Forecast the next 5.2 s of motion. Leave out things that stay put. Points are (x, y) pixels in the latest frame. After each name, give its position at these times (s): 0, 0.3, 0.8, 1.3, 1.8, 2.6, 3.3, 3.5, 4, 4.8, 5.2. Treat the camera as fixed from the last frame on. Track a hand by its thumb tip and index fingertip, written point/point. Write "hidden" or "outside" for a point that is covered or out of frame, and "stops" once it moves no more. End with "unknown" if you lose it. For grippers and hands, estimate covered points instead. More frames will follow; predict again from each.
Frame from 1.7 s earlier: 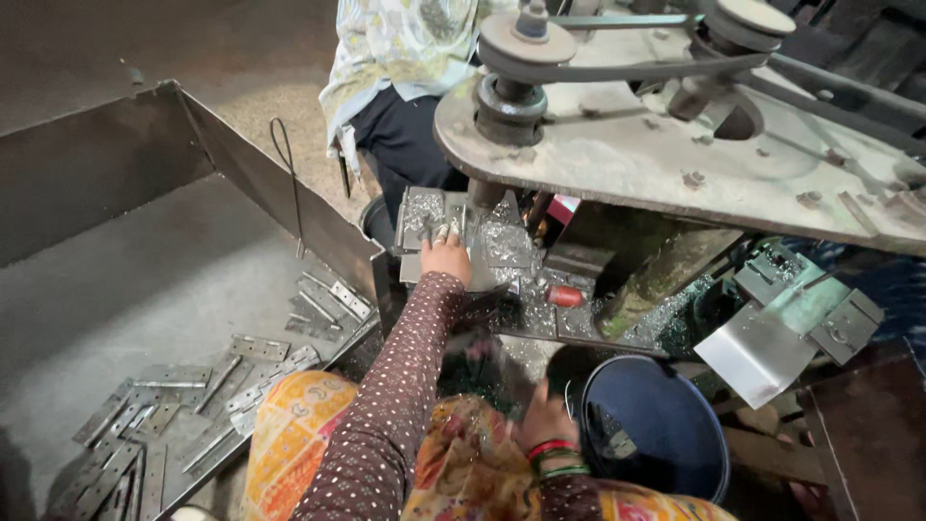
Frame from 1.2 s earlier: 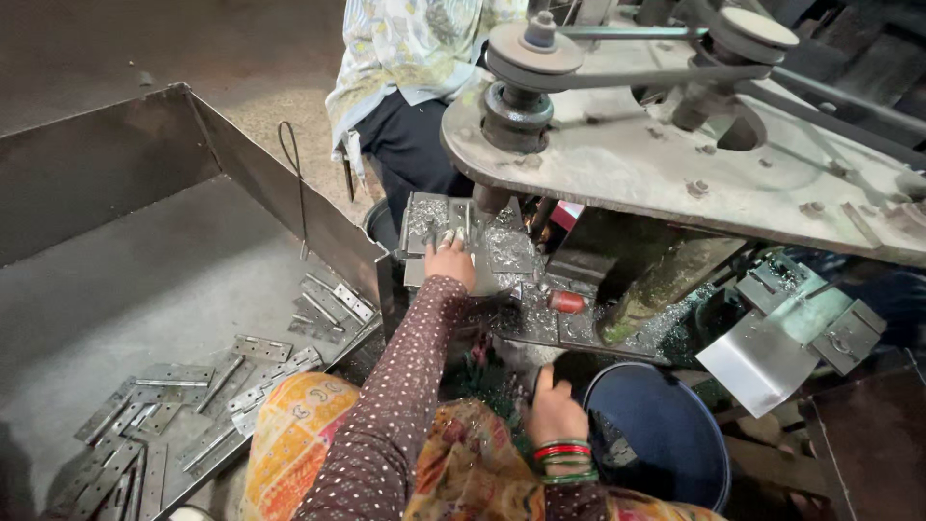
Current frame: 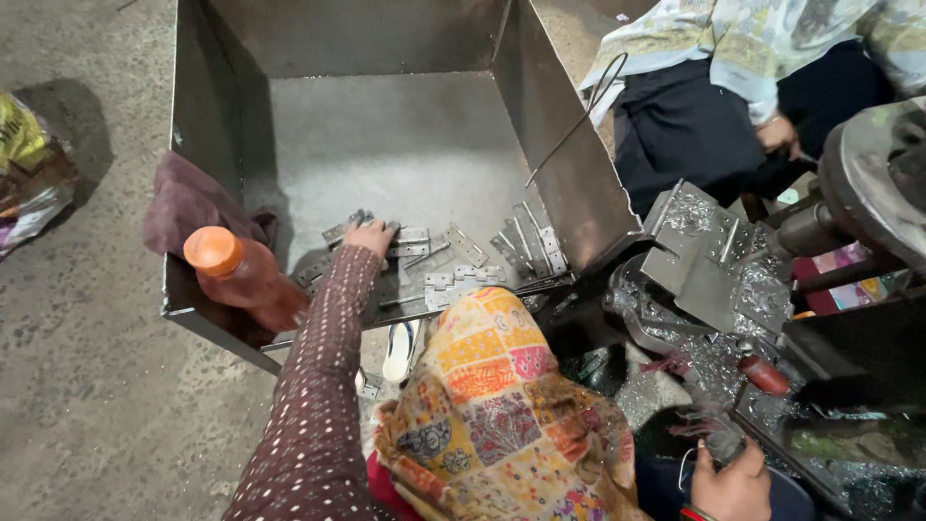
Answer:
cloth-wrapped drill press lever: (721, 437) (725, 445) (699, 435) (699, 429) (692, 428) (655, 448) (664, 448) (695, 423) (697, 434) stops
steel hinge: (396, 240) (407, 242) (684, 232) (735, 297) (749, 263) (754, 252) (742, 257) (740, 252) (750, 249) (761, 295) (733, 310)
left hand: (380, 262)/(392, 229) (397, 266)/(396, 257) (626, 246)/(629, 227) (687, 333)/(688, 306) (700, 307)/(694, 288) (702, 288)/(702, 279) (703, 289)/(697, 282) (708, 285)/(703, 276) (712, 285)/(712, 276) (718, 307)/(731, 292) (709, 345)/(699, 301)
right hand: (699, 445)/(746, 447) (703, 450)/(755, 452) (690, 451)/(735, 446) (694, 453)/(734, 442) (682, 458)/(722, 444) (636, 476)/(680, 468) (641, 477)/(689, 466) (681, 456)/(720, 451) (672, 464)/(718, 461) (708, 460)/(726, 457) (689, 457)/(723, 459)

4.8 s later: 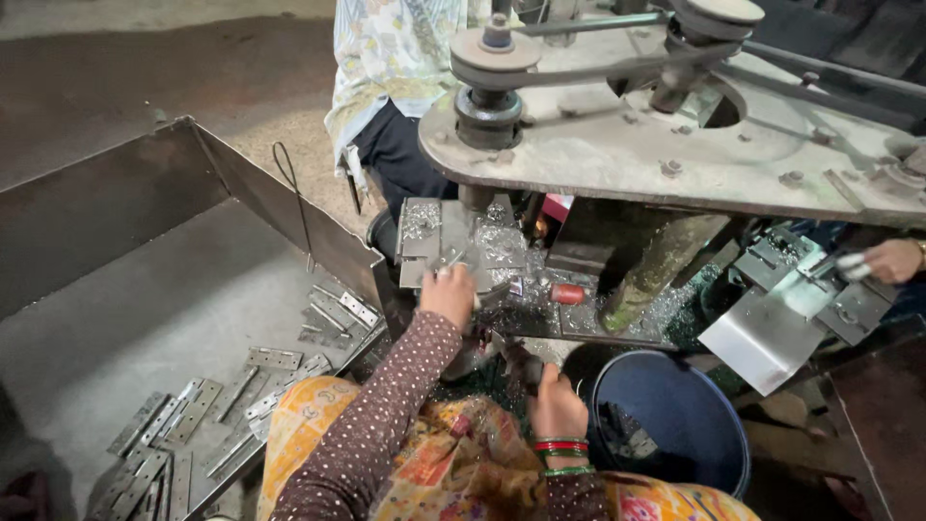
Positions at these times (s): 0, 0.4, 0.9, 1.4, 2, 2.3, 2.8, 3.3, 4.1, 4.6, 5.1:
cloth-wrapped drill press lever: (527, 368) (524, 370) (527, 392) (526, 395) (530, 399) (527, 397) (528, 387) (531, 395) (557, 371) stops
steel hinge: (457, 258) (460, 277) (456, 250) (455, 242) (464, 235) (454, 241) (453, 224) (456, 228) hidden hidden hidden
steel hinge: (139, 424) (139, 424) (139, 424) (139, 424) (139, 424) (139, 424) (139, 424) (139, 424) (139, 424) (132, 433) (171, 419)
left hand: (462, 278)/(463, 262) (482, 307)/(459, 281) (463, 277)/(460, 273) (464, 278)/(458, 274) (468, 266)/(467, 266) (458, 275)/(458, 271) (462, 266)/(461, 264) (470, 261)/(465, 258) (202, 431)/(199, 427) (185, 413)/(182, 411) (206, 421)/(203, 407)
right hand: (544, 388)/(550, 377) (531, 396)/(549, 380) (540, 403)/(554, 390) (537, 402)/(553, 380) (537, 414)/(555, 392) (527, 426)/(554, 387) (528, 432)/(552, 412) (535, 429)/(563, 415) (550, 390)/(578, 377) stops

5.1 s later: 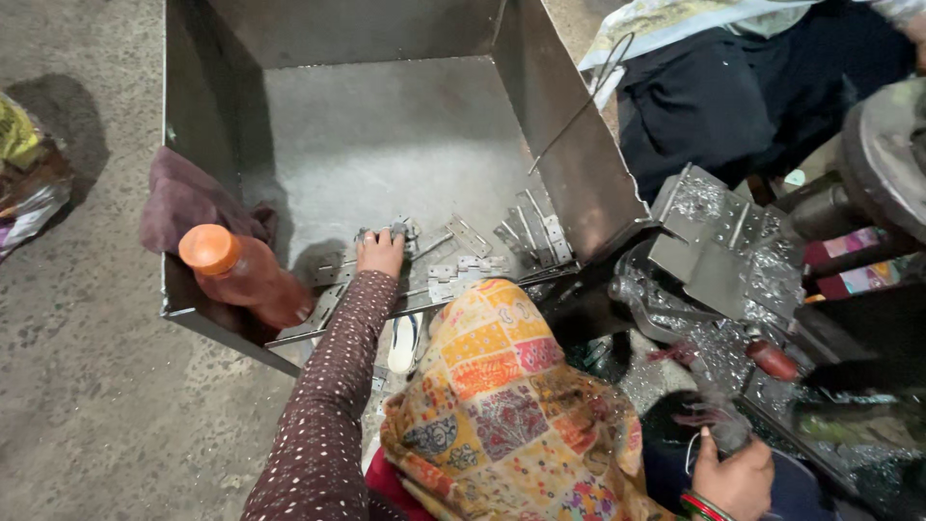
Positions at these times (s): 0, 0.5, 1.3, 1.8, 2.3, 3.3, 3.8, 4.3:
cloth-wrapped drill press lever: (725, 426) (715, 427) (708, 426) (713, 424) (688, 426) (693, 417) (666, 435) (681, 427)
steel hinge: (383, 236) (489, 234) (739, 295) (759, 246) (754, 238) (754, 232) (745, 245) (747, 239)
left hand: (395, 250)/(397, 237) (484, 232)/(487, 215) (727, 335)/(708, 288) (714, 292)/(706, 281) (709, 287)/(706, 277) (718, 265)/(711, 261) (714, 276)/(708, 268) (719, 265)/(712, 258)
right hand: (703, 434)/(748, 451) (698, 435)/(745, 444) (699, 438)/(739, 446) (694, 438)/(734, 447) (669, 451)/(717, 444) (662, 452)/(710, 449) (649, 461)/(694, 455) (665, 448)/(714, 440)

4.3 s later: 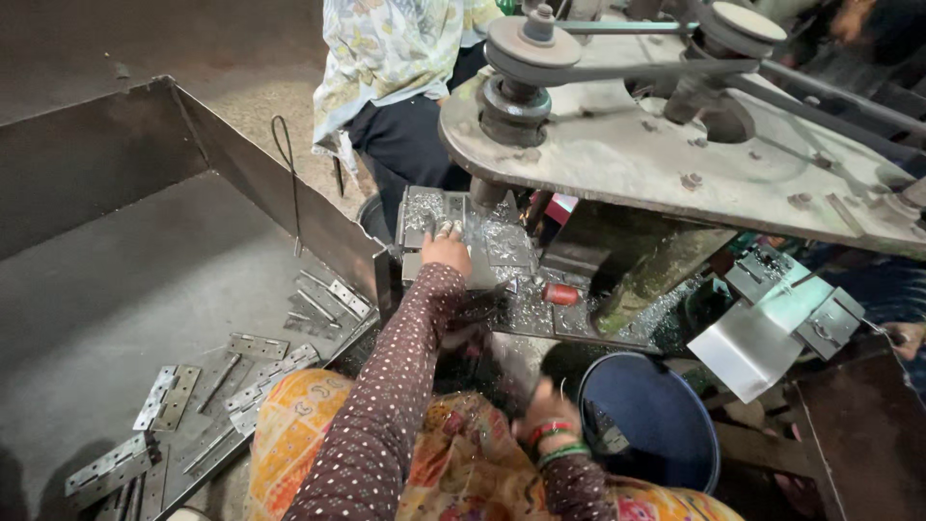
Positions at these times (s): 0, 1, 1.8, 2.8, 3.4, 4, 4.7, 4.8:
cloth-wrapped drill press lever: (521, 388) (515, 370) (521, 373) (516, 401) (521, 382) (517, 389) (515, 399) (526, 385)
steel hinge: (457, 224) (460, 234) (461, 257) (455, 233) (458, 220) (457, 223) (436, 244) hidden
left hand: (462, 251)/(459, 247) (459, 275)/(456, 256) (471, 288)/(461, 273) (459, 267)/(458, 258) (461, 257)/(459, 255) (460, 264)/(459, 259) (448, 273)/(443, 267) (416, 284)/(409, 275)
right hand: (519, 414)/(547, 380) (529, 390)/(541, 374) (526, 399)/(548, 379) (525, 422)/(542, 407) (514, 427)/(552, 393) (511, 434)/(542, 400) (519, 425)/(548, 411) (527, 407)/(558, 399)

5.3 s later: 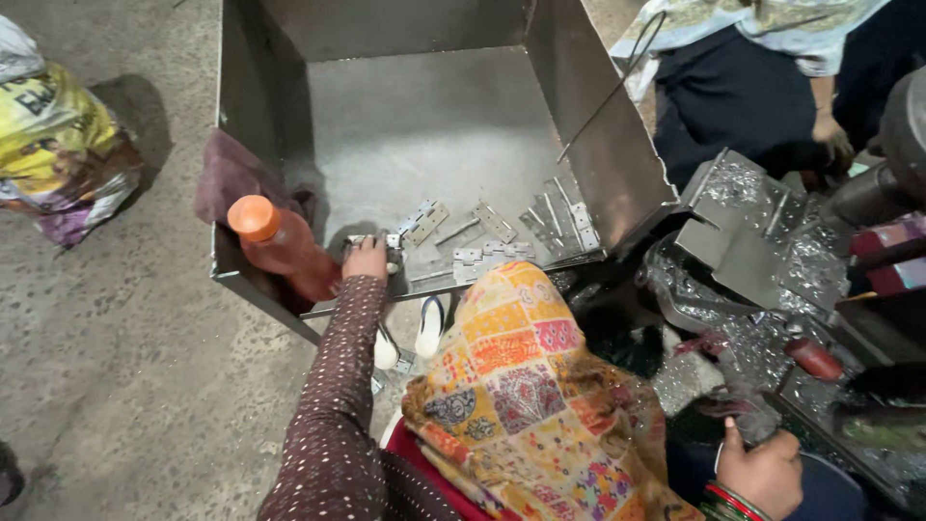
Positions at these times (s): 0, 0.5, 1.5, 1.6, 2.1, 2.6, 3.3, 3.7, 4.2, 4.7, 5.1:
cloth-wrapped drill press lever: (750, 412) (747, 425) (743, 417) (744, 418) (708, 422) (697, 431) (716, 425) (708, 427) (749, 412) stops
steel hinge: (373, 247) (464, 227) (782, 234) (783, 232) (803, 220) (797, 218) (785, 213) (792, 209) (771, 278) (825, 229) (759, 263)
left hand: (384, 258)/(382, 246) (447, 225)/(448, 198) (750, 283)/(748, 255) (749, 279)/(748, 255) (755, 279)/(760, 259) (758, 263)/(759, 255) (753, 259)/(751, 255) (762, 247)/(760, 242) (738, 312)/(736, 302) (788, 257)/(799, 242) (754, 295)/(732, 261)
right hand: (729, 429)/(773, 453) (726, 433)/(776, 451) (727, 430)/(771, 439) (730, 426)/(772, 440) (678, 447)/(734, 450) (675, 453)/(722, 457) (682, 460)/(727, 460) (689, 443)/(740, 443) (738, 441)/(774, 443) (732, 432)/(772, 443) (733, 435)/(772, 442)

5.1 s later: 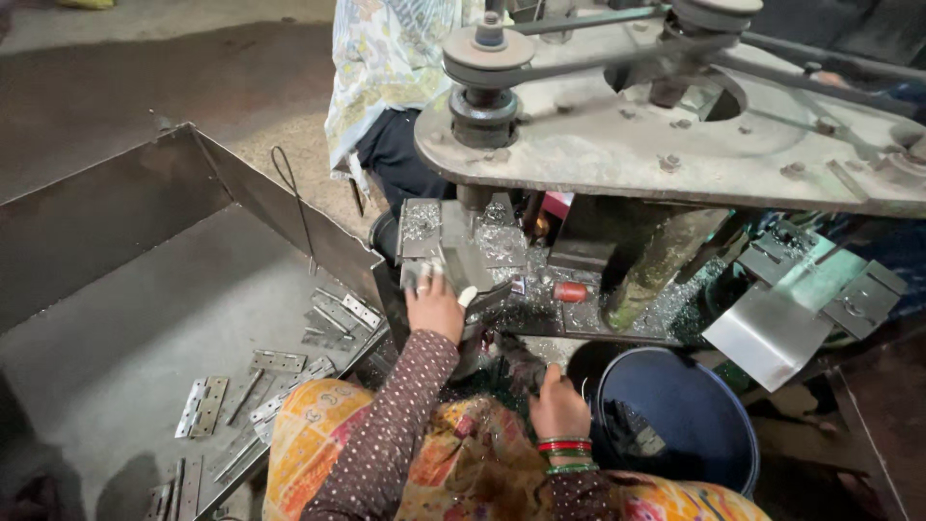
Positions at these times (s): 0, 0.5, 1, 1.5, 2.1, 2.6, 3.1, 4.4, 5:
cloth-wrapped drill press lever: (527, 368) (527, 393) (531, 369) (535, 380) (533, 372) (535, 398) (538, 395) (556, 373) (557, 371)
steel hinge: (449, 271) (455, 257) (456, 248) (457, 242) (455, 244) (455, 238) (455, 234) hidden hidden
steel hinge: (185, 488) (185, 488) (185, 488) (185, 488) (185, 488) (185, 488) (185, 488) (187, 506) (195, 469)
left hand: (466, 292)/(441, 278) (461, 281)/(457, 275) (461, 278)/(460, 269) (462, 277)/(460, 267) (461, 277)/(459, 273) (462, 272)/(463, 267) (464, 274)/(463, 271) (195, 509)/(181, 506) (199, 488)/(159, 481)
right hand: (531, 393)/(551, 377) (528, 416)/(554, 385) (534, 407)/(560, 380) (535, 417)/(560, 391) (533, 409)/(561, 380) (540, 429)/(561, 408) (533, 426)/(564, 399) (551, 392)/(581, 389) (550, 391)/(582, 387)

